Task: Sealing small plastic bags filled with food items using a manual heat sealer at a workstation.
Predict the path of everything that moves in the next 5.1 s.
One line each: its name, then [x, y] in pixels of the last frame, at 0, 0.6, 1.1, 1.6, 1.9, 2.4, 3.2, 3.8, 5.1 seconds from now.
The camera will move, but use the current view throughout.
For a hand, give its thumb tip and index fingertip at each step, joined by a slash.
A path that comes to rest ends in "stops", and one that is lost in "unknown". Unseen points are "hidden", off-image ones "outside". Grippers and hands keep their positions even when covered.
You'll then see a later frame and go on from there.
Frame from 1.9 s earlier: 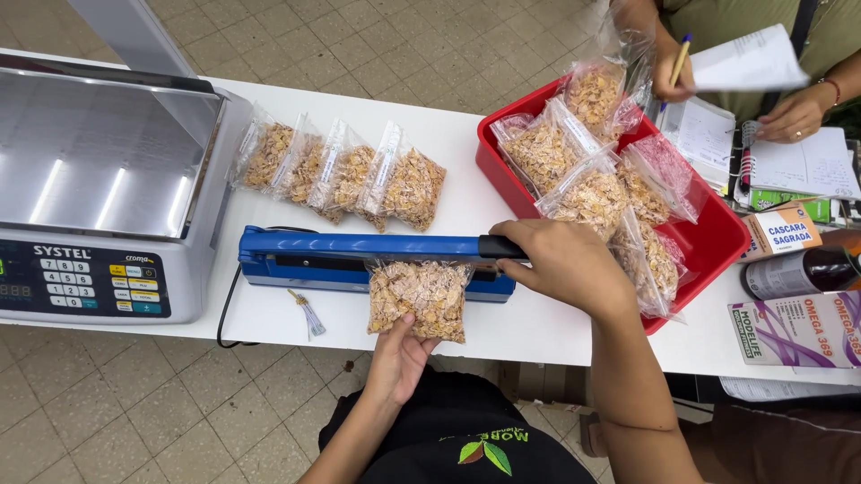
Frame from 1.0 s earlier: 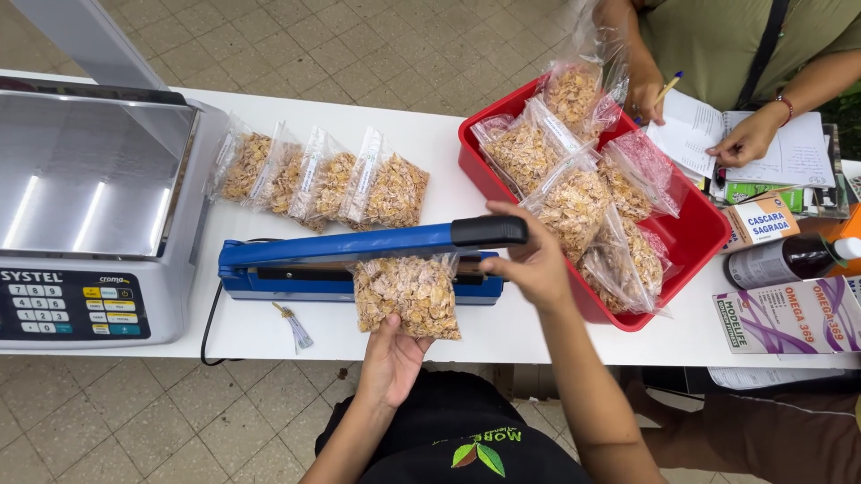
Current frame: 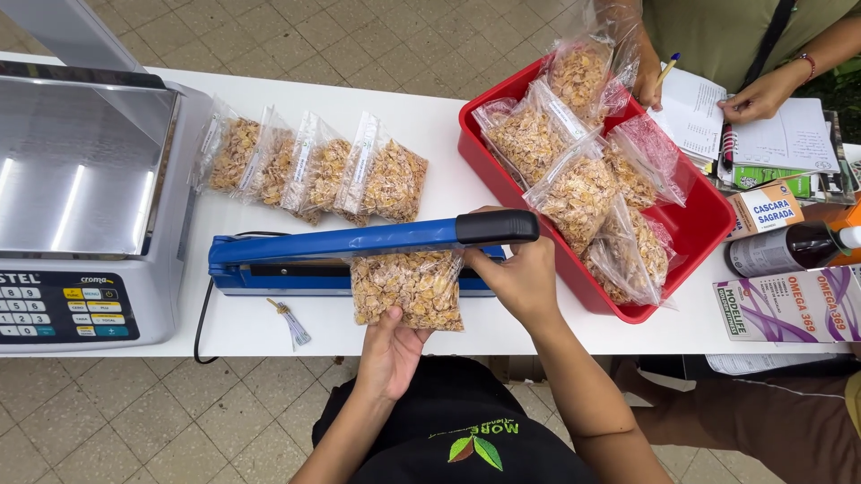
clear bag of cereal flakes: [406, 286] [406, 289] [412, 292] [416, 319] [428, 303] [416, 299] [432, 303] [419, 297] [424, 285]
rubber-banded bundle of paper labels: [293, 325] [293, 325] [293, 325] [293, 325] [293, 325] [293, 325] [293, 325] [293, 325] [399, 338]
left hand: [398, 309]/[398, 316] [400, 313]/[408, 299] [414, 323]/[415, 302] [418, 357]/[407, 315] [405, 342]/[386, 295] [397, 316]/[374, 300] [392, 298]/[395, 293] [286, 314]/[271, 305] [401, 345]/[389, 321]
right hand: [462, 249]/[466, 223] [460, 252]/[470, 220] [465, 255]/[471, 227] [472, 304]/[463, 270] [473, 299]/[468, 296] [462, 315]/[456, 329] [501, 295]/[520, 278] [494, 297]/[495, 294] [404, 352]/[401, 330]

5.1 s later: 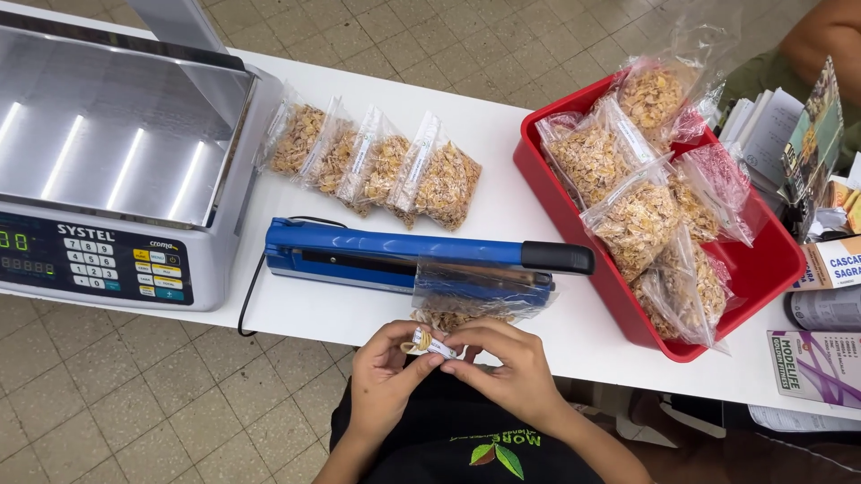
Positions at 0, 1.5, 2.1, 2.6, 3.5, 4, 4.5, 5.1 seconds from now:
clear bag of cereal flakes: [471, 302] [471, 302] [471, 302] [471, 302] [503, 306] [500, 314] [501, 314] [484, 315]
rubber-banded bundle of paper labels: [432, 346] [431, 344] [432, 341] [381, 330] [337, 297] hidden hidden hidden
left hand: [440, 357]/[431, 331] [433, 355]/[425, 331] [428, 352]/[423, 324] [378, 338]/[379, 320] [343, 297]/[327, 286] [474, 286]/[471, 285] [478, 303]/[473, 302] [476, 307]/[471, 305]
right hand: [444, 366]/[443, 344] [438, 361]/[439, 342] [442, 347]/[441, 334] [442, 352]/[440, 342] [547, 277]/[550, 272] [527, 283]/[527, 288] [505, 339]/[506, 304] [518, 322]/[505, 321]

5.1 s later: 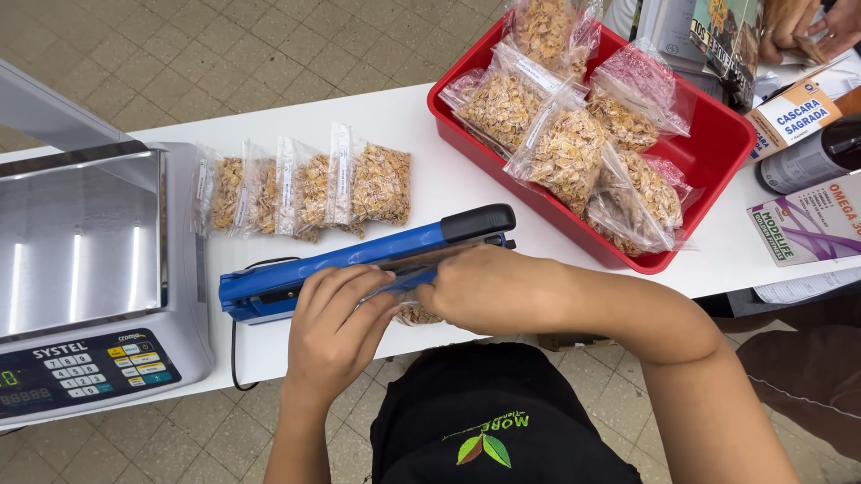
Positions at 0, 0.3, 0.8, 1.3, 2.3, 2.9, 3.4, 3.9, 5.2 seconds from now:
clear bag of cereal flakes: [417, 304] [413, 303] [411, 307] [402, 311] [410, 307] [401, 310] [402, 311] [402, 310] [429, 296]
left hand: [395, 301]/[391, 301] [390, 301]/[386, 301] [398, 315]/[387, 316] [384, 277]/[395, 272] [373, 282]/[395, 265] [364, 282]/[390, 264] [364, 280]/[388, 263] [364, 278]/[388, 263] [380, 316]/[364, 310]
right hand: [463, 296]/[451, 300] [466, 290]/[456, 302] [451, 295]/[455, 300] [428, 343]/[443, 308] [433, 278]/[429, 279] [438, 289]/[440, 295] [441, 285]/[446, 293] [439, 290]/[447, 298] [482, 287]/[488, 289]

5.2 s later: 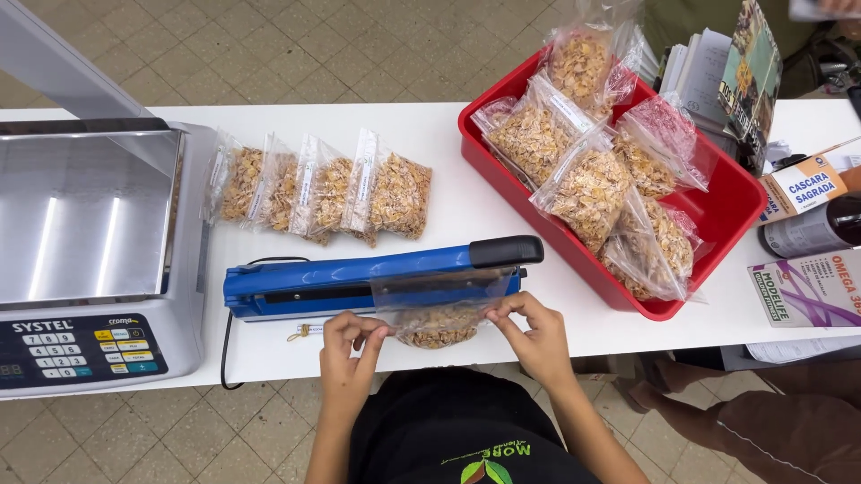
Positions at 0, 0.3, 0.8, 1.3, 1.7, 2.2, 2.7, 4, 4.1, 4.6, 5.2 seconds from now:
clear bag of cereal flakes: [437, 316] [438, 318] [445, 316] [443, 318] [445, 321] [445, 323] [461, 322] [449, 326] [451, 325] [455, 323] [443, 326]
left hand: [384, 330]/[368, 322] [400, 342]/[393, 313] [401, 335]/[406, 316] [391, 323]/[403, 324] [407, 328]/[402, 316] [395, 324]/[399, 321] [454, 319]/[453, 304] [446, 319]/[447, 323] [446, 320]/[446, 323] [441, 321]/[441, 323] [421, 320]/[416, 325]
right hand: [491, 314]/[496, 317] [481, 330]/[479, 307] [489, 319]/[485, 309] [490, 317]/[490, 311] [489, 306]/[491, 307] [493, 306]/[493, 305] [496, 305]/[494, 304] [459, 316]/[460, 315] [467, 314]/[470, 314] [515, 301]/[510, 298] [460, 313]/[460, 315]

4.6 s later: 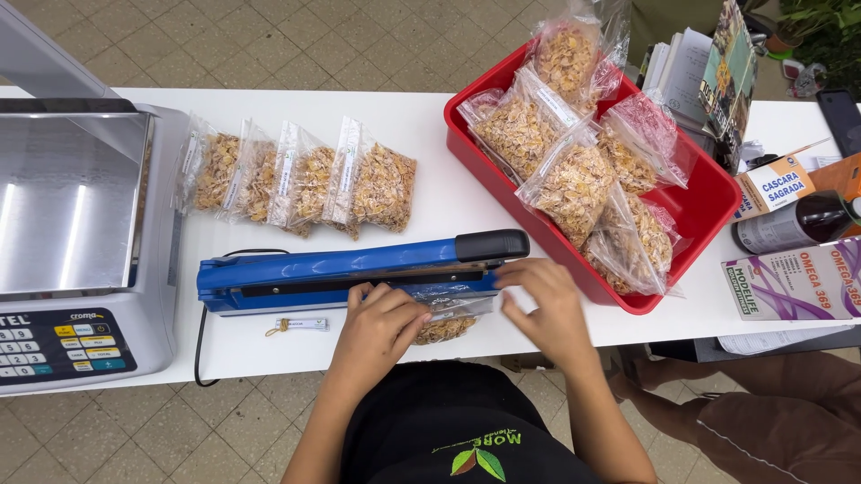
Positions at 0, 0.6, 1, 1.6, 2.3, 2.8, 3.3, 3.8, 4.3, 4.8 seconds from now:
clear bag of cereal flakes: [441, 317] [429, 320] [425, 316] [429, 316] [443, 328] [444, 346] [431, 343] [421, 326] [415, 327] [409, 328]
single white paper label strip: hidden hidden hidden hidden hidden [446, 323] [419, 313] [410, 308] [408, 309] [399, 304]
left hand: [426, 315]/[426, 318] [406, 315]/[401, 320] [360, 325]/[359, 320] [351, 326]/[350, 324] [422, 336]/[435, 328] [427, 324]/[435, 319] [385, 325]/[395, 322] [377, 316]/[385, 313] [373, 322]/[382, 315] [362, 316]/[370, 297]
right hand: [501, 295]/[496, 292] [446, 307]/[446, 309] [452, 308]/[452, 310] [458, 310]/[461, 312] [466, 354]/[462, 321] [448, 376]/[438, 325] [448, 372]/[433, 339] [443, 351]/[443, 319] [453, 305]/[449, 275] [452, 289]/[446, 286]

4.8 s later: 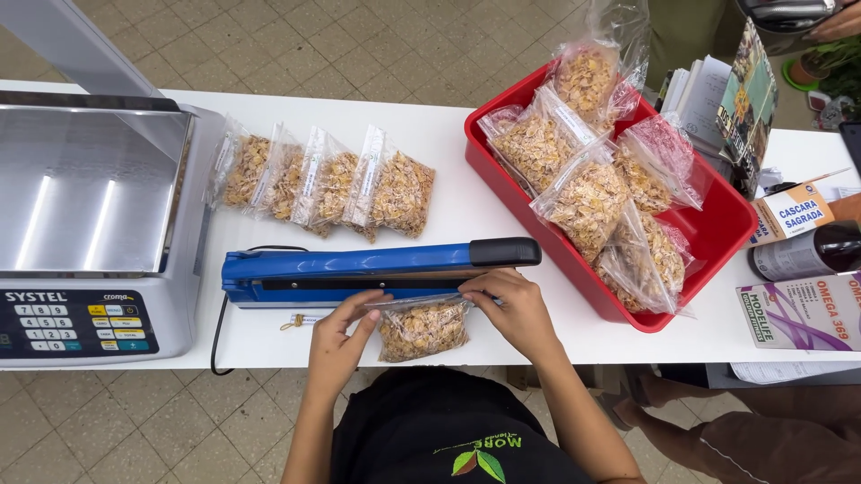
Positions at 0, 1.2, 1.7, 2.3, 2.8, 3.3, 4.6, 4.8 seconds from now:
single white paper label strip: [414, 302] [421, 297] [421, 298] [423, 298] [425, 298] [429, 297] [438, 274] [436, 276]
left hand: [378, 311]/[386, 294] [389, 296]/[383, 301] [376, 301]/[376, 293] [433, 293]/[428, 293] [368, 299]/[367, 306] [400, 325]/[381, 310] [409, 332]/[389, 308] [411, 349]/[412, 319]
right hand: [466, 292]/[461, 289] [469, 290]/[466, 288] [468, 290]/[467, 288] [469, 290]/[468, 288] [470, 289]/[470, 287] [478, 289]/[476, 286] [488, 273]/[487, 265] [487, 272]/[489, 268]

